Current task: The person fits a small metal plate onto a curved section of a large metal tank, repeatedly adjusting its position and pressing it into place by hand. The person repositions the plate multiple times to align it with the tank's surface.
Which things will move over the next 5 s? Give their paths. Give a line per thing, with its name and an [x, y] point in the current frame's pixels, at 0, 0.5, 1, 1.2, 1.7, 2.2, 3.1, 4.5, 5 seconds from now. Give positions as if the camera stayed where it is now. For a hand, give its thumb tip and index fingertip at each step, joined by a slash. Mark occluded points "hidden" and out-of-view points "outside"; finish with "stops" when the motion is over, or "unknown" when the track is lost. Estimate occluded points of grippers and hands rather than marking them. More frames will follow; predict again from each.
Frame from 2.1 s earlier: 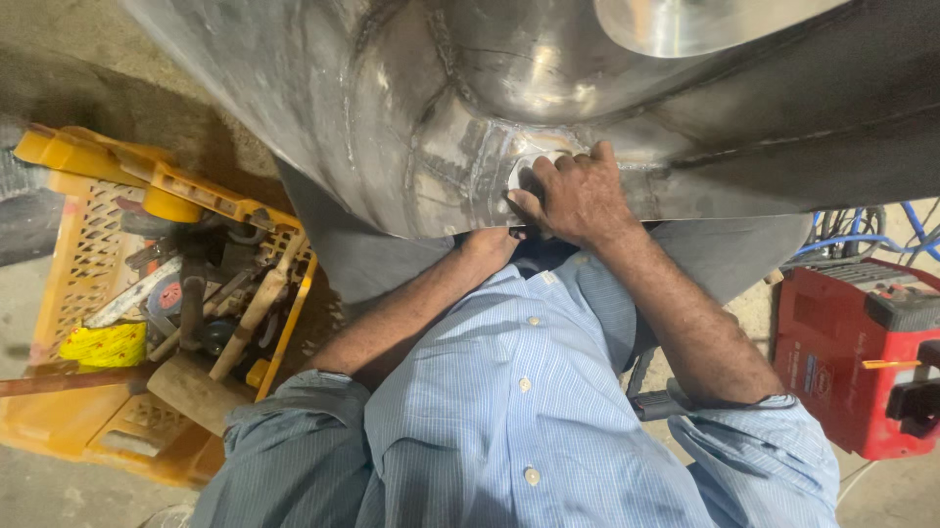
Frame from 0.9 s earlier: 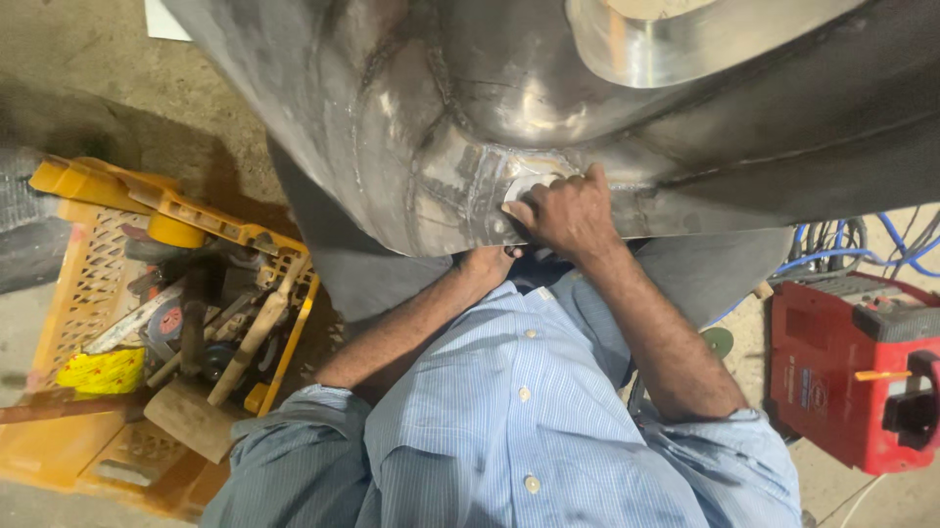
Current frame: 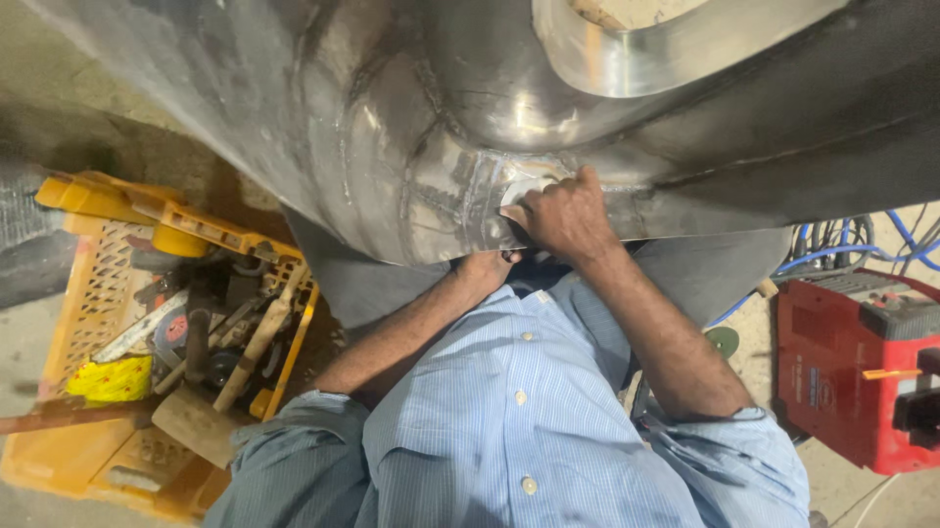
large curved welded steel tank: [507, 106] [496, 107] [490, 106] [496, 105] [533, 91] [535, 76] [516, 90] [553, 100] [540, 101]
small metal plate with holes: [529, 191] [522, 201] [520, 213] [531, 205] [557, 207] [555, 206] [553, 205] [556, 210] [548, 210]
left hand: [498, 215]/[508, 218] [515, 246]/[517, 236] [499, 230]/[509, 238] [501, 236]/[506, 234] [508, 264]/[509, 260] [493, 223]/[500, 226] [489, 266]/[478, 257] [486, 239]/[497, 243] [485, 229]/[496, 230]
right hand: [508, 211]/[537, 212] [508, 216]/[535, 229] [510, 221]/[527, 219] [509, 225]/[540, 231] [532, 236]/[553, 228] [530, 229]/[546, 240] [522, 236]/[540, 242] [539, 227]/[547, 229] [538, 230]/[544, 233]

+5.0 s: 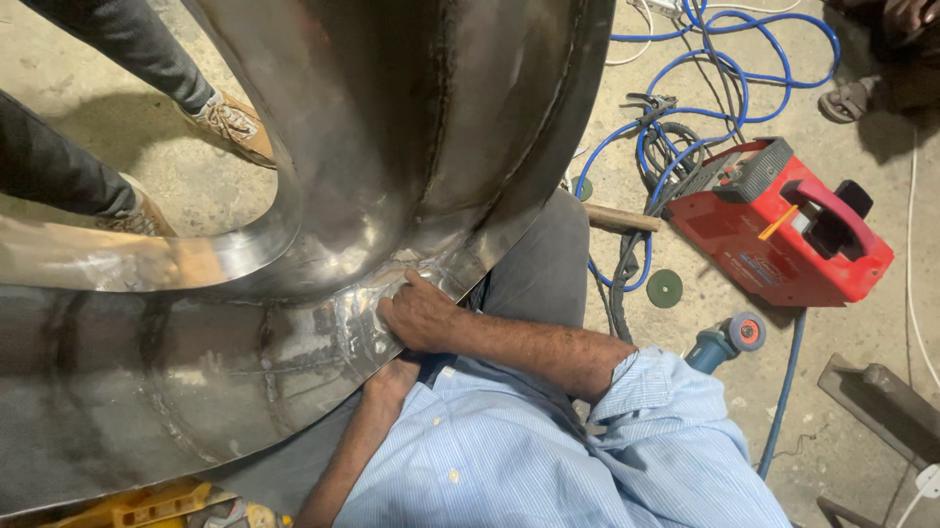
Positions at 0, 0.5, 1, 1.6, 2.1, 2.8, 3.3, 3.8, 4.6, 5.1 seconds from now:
large curved welded steel tank: [338, 220] [307, 245] [314, 243] [344, 220] [313, 196] [284, 187] [232, 165] [265, 182] [242, 214] [234, 186]
small metal plate with holes: [394, 298] [361, 308] [350, 320] [350, 314] [351, 308] [356, 302] [339, 283] [338, 283] [329, 293] hidden
left hand: [380, 333]/[392, 325] [383, 327]/[374, 317] [390, 329]/[377, 314] [390, 320]/[371, 301] [404, 324]/[386, 305] [375, 325]/[369, 316] [357, 317]/[347, 311] [366, 331]/[360, 327] [358, 327]/[346, 321] [348, 322]/[340, 314]
right hand: [397, 318]/[404, 317] [368, 319]/[360, 315] [360, 330]/[371, 322] [355, 343]/[328, 330] [376, 332]/[371, 322] [368, 324]/[363, 316] [359, 315]/[352, 310] [360, 310]/[353, 307] [353, 319]/[350, 312] [360, 317]/[367, 314]

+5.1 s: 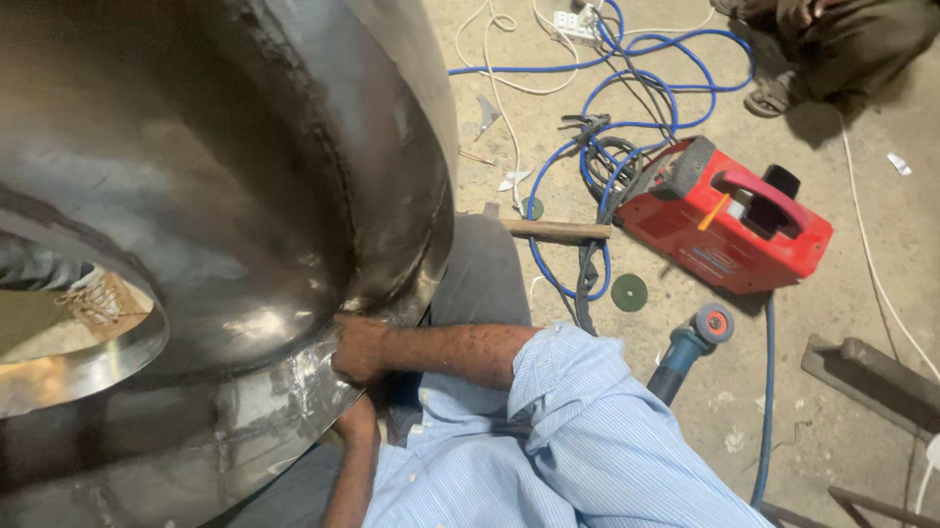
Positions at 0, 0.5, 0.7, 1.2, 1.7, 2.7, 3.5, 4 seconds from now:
large curved welded steel tank: [220, 271] [225, 249] [227, 254] [226, 264] [223, 253] [224, 270] [270, 259] [215, 272]
right hand: [356, 372]/[362, 368] [348, 362]/[358, 355] [353, 364]/[360, 359] [350, 368]/[354, 361] [346, 367]/[344, 361] [346, 373]/[343, 366] [344, 365]/[343, 360] [330, 359]/[331, 357]

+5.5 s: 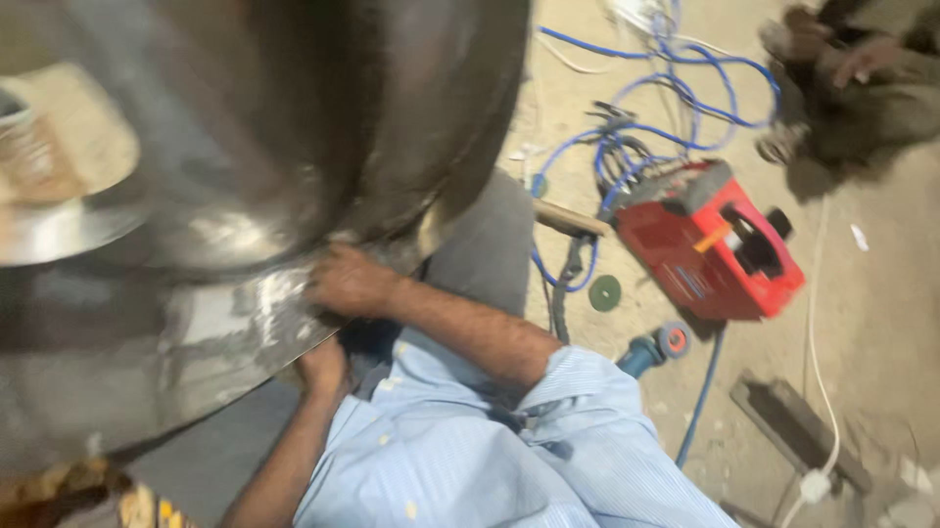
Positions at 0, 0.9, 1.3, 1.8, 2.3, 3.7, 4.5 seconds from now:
large curved welded steel tank: [242, 198] [143, 237] stops
left hand: [325, 322]/[313, 311] [294, 324]/[318, 316] [306, 321]/[320, 321] [299, 327]/[319, 332] [286, 288]/[341, 269] [391, 355]/[386, 338] [335, 311]/[333, 327]
right hand: [323, 300]/[317, 298] [350, 306]/[342, 290] [379, 310]/[377, 299] [392, 327]/[393, 315] [335, 351]/[331, 313] [404, 319]/[399, 330] [363, 323]/[357, 310]

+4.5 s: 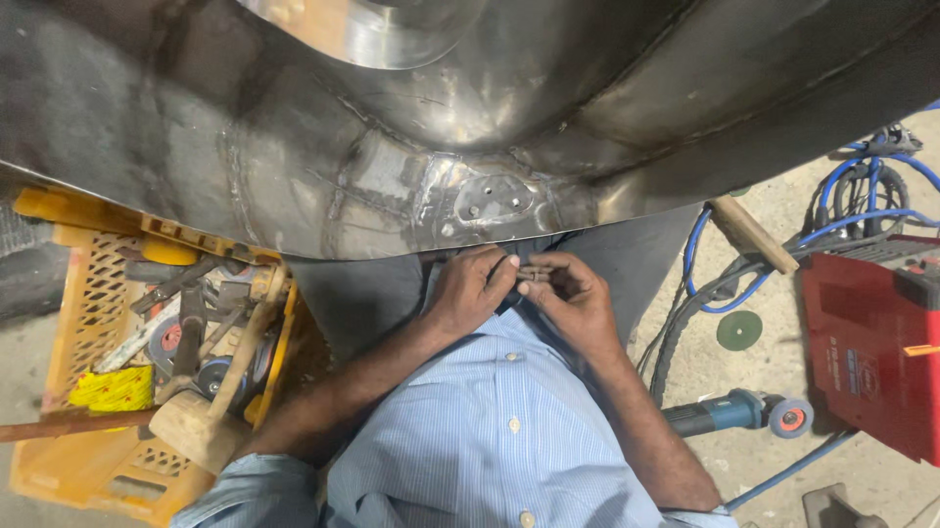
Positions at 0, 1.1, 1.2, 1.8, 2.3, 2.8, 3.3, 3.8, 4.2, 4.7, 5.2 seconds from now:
large curved welded steel tank: [441, 106] [447, 109] [448, 110] [451, 110] [439, 112] [451, 105] [471, 107] [487, 96] [487, 96] [487, 96] [496, 76]
small metal plate with holes: [493, 199] [504, 198] [501, 195] [510, 199] [509, 196] [512, 205] [519, 213] [519, 204] stops
small metal bolt: [532, 273] [587, 258] [584, 258] hidden hidden [517, 206] [530, 210] [538, 233] [545, 252] [582, 250] hidden
left hand: [515, 260]/[501, 271] [484, 187]/[485, 172] [475, 190]/[480, 172] [481, 200]/[488, 170] [484, 203]/[487, 173] [487, 200]/[486, 181] [531, 208]/[519, 204] [542, 205]/[547, 203] [538, 240]/[564, 230] [567, 250]/[565, 242] [490, 236]/[508, 220]
right hand: [528, 284]/[528, 268] [602, 255]/[602, 243] [602, 258]/[601, 247] [550, 226]/[557, 211] [521, 199]/[527, 188] [556, 224]/[546, 203] [555, 291]/[546, 268] [558, 279]/[554, 263] [549, 266]/[559, 242] [600, 248]/[597, 244] [646, 190]/[636, 193]

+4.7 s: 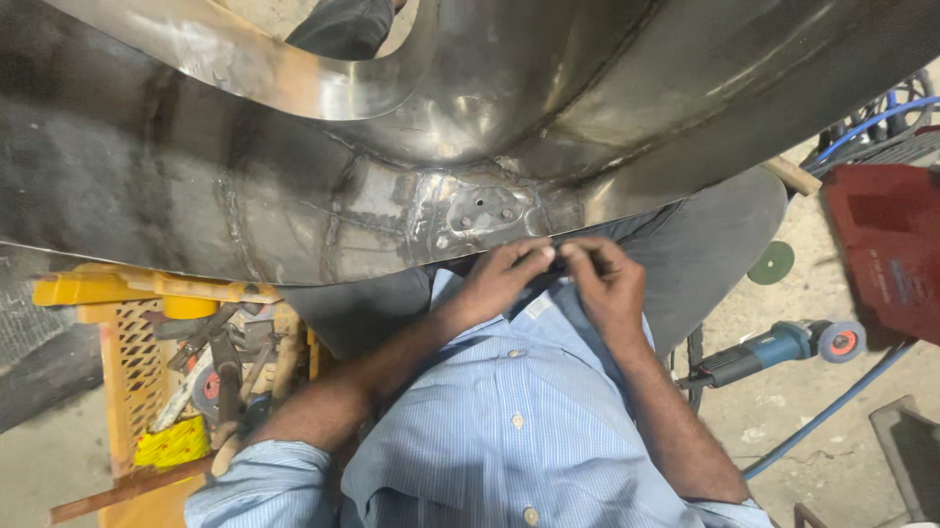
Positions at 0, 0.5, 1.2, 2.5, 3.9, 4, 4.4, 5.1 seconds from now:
large curved welded steel tank: [419, 129] [442, 103] [426, 110] [436, 109] [481, 91] [497, 80] [489, 90] [402, 94]
left hand: [545, 258]/[545, 248] [470, 252]/[486, 232] [510, 255]/[485, 173] [491, 247]/[518, 199] [505, 254]/[524, 212] [505, 261]/[522, 219] [502, 266]/[519, 223] [484, 251]/[502, 211]
right hand: [578, 253]/[576, 247] [624, 184]/[615, 186] [549, 210]/[536, 205] [525, 225]/[518, 217] [516, 248]/[510, 232] [511, 254]/[505, 238] [515, 249]/[509, 238] [502, 241]/[493, 232]

